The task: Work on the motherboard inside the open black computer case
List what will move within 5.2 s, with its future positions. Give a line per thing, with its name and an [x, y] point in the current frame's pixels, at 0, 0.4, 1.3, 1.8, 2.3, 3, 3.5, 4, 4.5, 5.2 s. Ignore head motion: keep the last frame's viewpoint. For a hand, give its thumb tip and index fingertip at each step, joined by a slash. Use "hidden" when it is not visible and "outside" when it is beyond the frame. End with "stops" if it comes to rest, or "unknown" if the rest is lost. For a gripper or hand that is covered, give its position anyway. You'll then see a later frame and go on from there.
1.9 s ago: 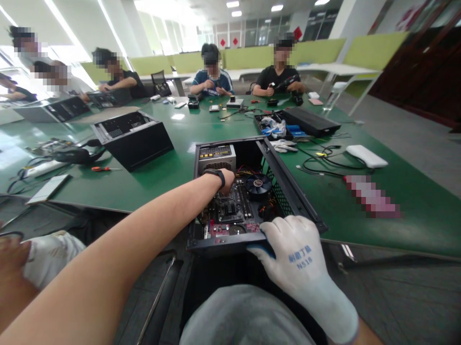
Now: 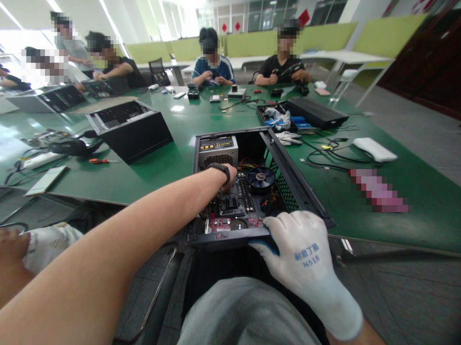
left hand: [221, 193]/[226, 184] [220, 193]/[226, 185] [222, 194]/[228, 185] [220, 193]/[228, 185] [225, 195]/[230, 186] [233, 197]/[233, 186] [231, 197]/[231, 188] [223, 192]/[228, 186] stops

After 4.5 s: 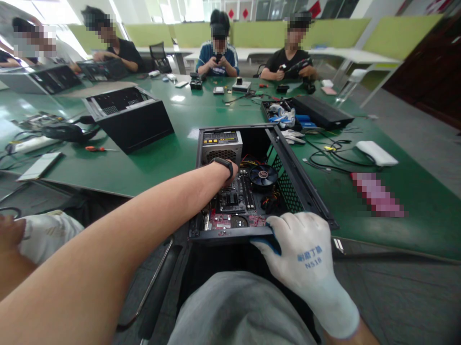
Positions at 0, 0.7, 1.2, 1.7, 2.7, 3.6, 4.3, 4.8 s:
open black computer case with motherboard and fan: [250, 184] [251, 187] [250, 189] [249, 188] [249, 188] [235, 126] [241, 162] [248, 184]
left hand: [221, 187]/[225, 184] [222, 189]/[226, 182] [223, 192]/[228, 182] [225, 194]/[229, 182] [247, 173]/[240, 172] [221, 128]/[216, 140] [240, 152]/[236, 153] [231, 184]/[234, 179]
right hand: [254, 237]/[268, 227] [254, 236]/[269, 226] [254, 236]/[268, 225] [253, 236]/[269, 226] [254, 235]/[268, 226] [240, 133]/[245, 124] [245, 188]/[259, 183] [255, 233]/[266, 223]

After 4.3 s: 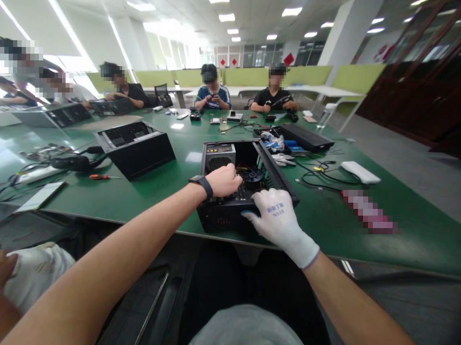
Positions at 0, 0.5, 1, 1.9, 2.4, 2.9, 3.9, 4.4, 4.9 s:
open black computer case with motherboard and fan: [239, 187] [248, 207] stops
left hand: [238, 177]/[234, 178] [231, 207]/[233, 202] [239, 211]/[237, 199] [232, 216]/[227, 202] [222, 209]/[225, 201] [221, 209]/[225, 201] [222, 209]/[226, 200] [222, 209]/[228, 200] [224, 214]/[227, 202]
right hand: [244, 211]/[257, 205] [257, 256]/[267, 245] stops

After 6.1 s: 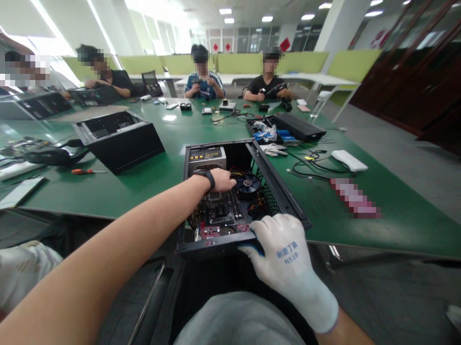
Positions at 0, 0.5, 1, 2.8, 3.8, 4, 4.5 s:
open black computer case with motherboard and fan: [235, 197] [226, 167] [219, 135] [240, 198] stops
left hand: [234, 181]/[226, 183] [215, 144]/[213, 155] [206, 160]/[200, 171] [219, 197]/[225, 193] [214, 205]/[220, 194] stops
right hand: [241, 242]/[253, 234] [231, 183]/[242, 177] [226, 145]/[229, 137] [250, 249]/[259, 239] stops

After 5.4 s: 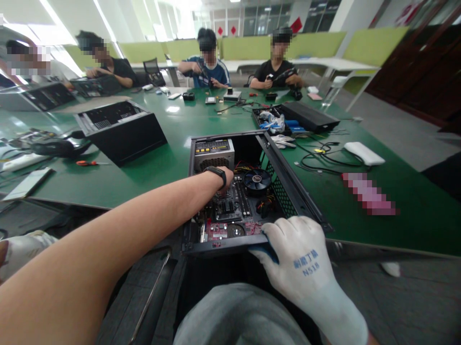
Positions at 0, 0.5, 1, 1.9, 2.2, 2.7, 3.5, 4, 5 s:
open black computer case with motherboard and fan: [245, 193] [245, 192] [245, 192] [245, 192] [245, 193] [244, 192] [227, 130] [234, 145] [245, 186]
left hand: [221, 198]/[224, 187] [220, 198]/[224, 188] [221, 201]/[225, 189] [220, 197]/[224, 188] [222, 198]/[224, 190] [245, 171]/[234, 174] [212, 137]/[211, 143] [218, 136]/[219, 137] [218, 196]/[224, 186]
right hand: [255, 245]/[264, 235] [255, 246]/[264, 235] [255, 246]/[264, 235] [255, 245]/[264, 235] [255, 245]/[264, 235] [254, 242]/[264, 235] [234, 138]/[238, 129] [234, 160]/[243, 153] [254, 236]/[261, 225]

